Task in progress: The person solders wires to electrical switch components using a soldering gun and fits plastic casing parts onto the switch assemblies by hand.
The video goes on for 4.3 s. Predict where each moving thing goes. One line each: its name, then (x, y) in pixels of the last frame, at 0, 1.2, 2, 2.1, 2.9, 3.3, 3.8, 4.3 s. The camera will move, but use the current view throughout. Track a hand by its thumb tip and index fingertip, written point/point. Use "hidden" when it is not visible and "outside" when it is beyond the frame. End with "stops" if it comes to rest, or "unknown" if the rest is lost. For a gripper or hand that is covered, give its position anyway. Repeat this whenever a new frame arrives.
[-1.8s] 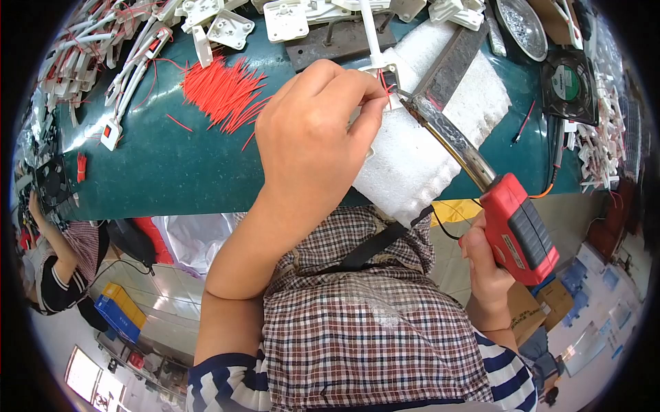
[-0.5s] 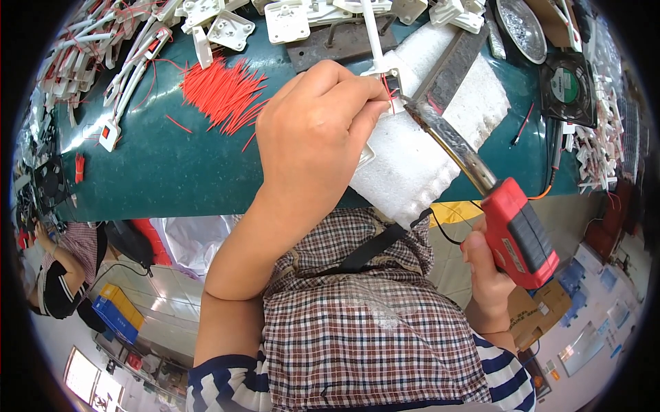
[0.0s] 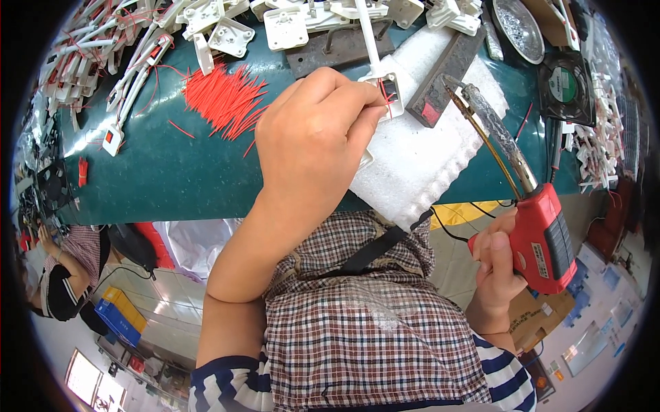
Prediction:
red soldering gun: (538, 229) (560, 173) (506, 159) (506, 158) (477, 153) (472, 153) (456, 137) (515, 238)
white switch housing with stem and red wires: (386, 95) (428, 126) (364, 157) (363, 155) (328, 160) (320, 166) (314, 181) (320, 133)
left hand: (372, 108)/(370, 99) (373, 151)/(424, 97) (379, 189)/(354, 142) (377, 189)/(352, 144) (343, 183)/(328, 150) (335, 186)/(316, 161) (341, 194)/(324, 162) (337, 143)/(320, 125)
right hand: (491, 234)/(496, 220) (469, 155)/(520, 131) (400, 180)/(431, 131) (397, 181)/(427, 131) (366, 176)/(384, 150) (365, 191)/(387, 135) (363, 198)/(379, 139) (435, 244)/(451, 212)

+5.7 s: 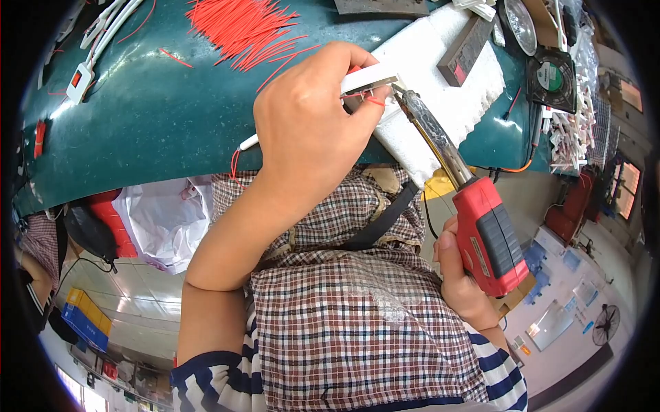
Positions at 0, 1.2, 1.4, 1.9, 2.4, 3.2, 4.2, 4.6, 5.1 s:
red soldering gun: (485, 227) (485, 225) (485, 225) (485, 225) (497, 236) (476, 227) (539, 136) (537, 102) (477, 97)
white switch housing with stem and red wires: (368, 82) (370, 81) (370, 80) (370, 80) (370, 80) hidden (365, 82) (361, 83) (346, 74)
right hand: (432, 243)/(438, 227) (431, 240)/(438, 224) (431, 239)/(438, 222) (432, 238)/(438, 225) (443, 239)/(449, 235) (430, 236)/(437, 222) (389, 152)/(458, 80) (425, 116)/(464, 75) (418, 109)/(429, 90)

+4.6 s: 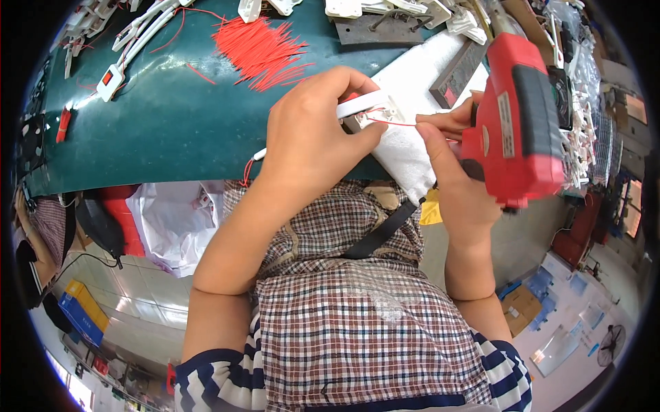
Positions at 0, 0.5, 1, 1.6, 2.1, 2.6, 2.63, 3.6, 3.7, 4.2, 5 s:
red soldering gun: (518, 115) (468, 118) (547, 200) (503, 226) (502, 225) (507, 232) (506, 231) (565, 111) (553, 83) (580, 163) (465, 139)
white switch housing with stem and red wires: (360, 106) (347, 98) (349, 105) (354, 108) (360, 109) (365, 112) (365, 112) (358, 114) (359, 113) (232, 131) hidden
white square casing cover: (385, 113) (385, 113) (385, 113) (385, 113) (385, 113) (385, 113) (385, 113) (393, 124) (395, 122) (281, 123) hidden
left hand: (370, 120)/(360, 93) (370, 124)/(372, 116) (371, 127)/(365, 128) (377, 132)/(371, 133) (378, 134)/(374, 131) unknown
right hand: (415, 135)/(449, 96) (413, 130)/(423, 113) (493, 206)/(509, 174) (476, 232)/(484, 217) (476, 233)/(485, 213) (482, 236)/(492, 218) (481, 237)/(492, 219) (514, 105)/(537, 91) (502, 81)/(532, 73) (535, 127)/(553, 122) (463, 226)/(525, 158)

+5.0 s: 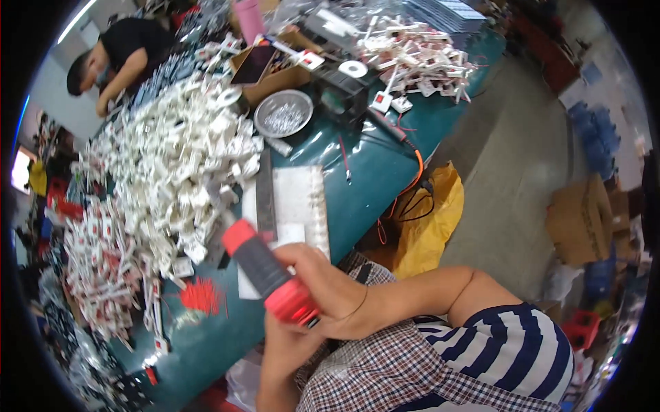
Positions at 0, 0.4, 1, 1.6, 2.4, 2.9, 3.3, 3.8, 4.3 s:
red soldering gun: (263, 270) (172, 286) (197, 243) (214, 223) (218, 237) (224, 237) (223, 245) stops
pile of white wired switch assemblies: (415, 58) (415, 58) (402, 61) (394, 65) (398, 65) stops
left hand: (328, 318)/(299, 286) (258, 288)/(238, 286) (265, 266)/(247, 263) (284, 255)/(267, 255) (292, 272)/(275, 268) (296, 273)/(280, 271) (296, 280)/(279, 278) stops
right hand: (281, 321)/(275, 248) (410, 92)/(409, 81) (388, 55)/(404, 45) (382, 52)/(391, 41) (389, 66)/(398, 57) (380, 61)/(391, 49) (387, 81)/(396, 67) (374, 60)/(389, 52) (387, 82)/(399, 67)

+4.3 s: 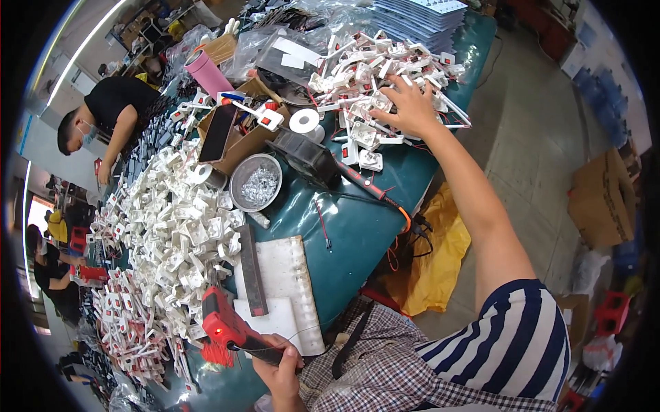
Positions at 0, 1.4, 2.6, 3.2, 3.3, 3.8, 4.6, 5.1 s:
red soldering gun: (224, 322) (340, 323) (341, 334) (325, 336) (329, 335) (316, 341) (322, 339) (324, 334)
white square casing cover: hidden (197, 337) (231, 357) (252, 352) stops
white switch housing with stem and red wires: (191, 390) (191, 390) (191, 390) (191, 390) (191, 390) (197, 389) (194, 395) (203, 400)
pile of white wired switch assemblies: (384, 88) (353, 149) stops
left hand: (291, 347)/(276, 344) (351, 365)/(324, 345) (252, 352)/(231, 336) (274, 351)/(254, 338) (264, 353)/(244, 342) (207, 384)/(195, 384) (190, 393)/(184, 385) (188, 399)/(197, 389)
right hand: (369, 116)/(381, 92) (314, 366)/(309, 299) (324, 367)/(331, 295) (311, 369)/(319, 304) (316, 367)/(320, 301) (310, 364)/(304, 314) (315, 364)/(309, 313) (314, 359)/(312, 309)

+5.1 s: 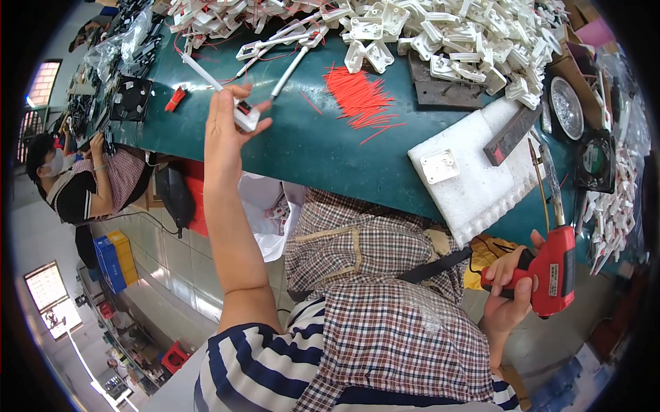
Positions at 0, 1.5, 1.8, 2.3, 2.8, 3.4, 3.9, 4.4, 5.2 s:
red soldering gun: (550, 268) (504, 132) (481, 120) (524, 140) (529, 151) (574, 214) (546, 274) (537, 275) (541, 281)
white switch housing with stem and red wires: (243, 113) (472, 136) (473, 88) (467, 144) (469, 147) stops
left hand: (218, 91)/(243, 93) (472, 124)/(456, 114) (468, 124)/(459, 110) (469, 126)/(457, 116) (466, 149)/(464, 135) (457, 150)/(455, 142) (456, 152)/(457, 142) (458, 153)/(459, 143) (459, 157)/(460, 147)
right hand: (530, 275)/(533, 227) (467, 151)/(513, 125) (468, 147)/(501, 115) (477, 154)/(516, 132) (482, 150)/(518, 134) (530, 198)/(555, 177) (508, 277)/(515, 271) (493, 282)/(504, 264) (495, 289)/(508, 270)

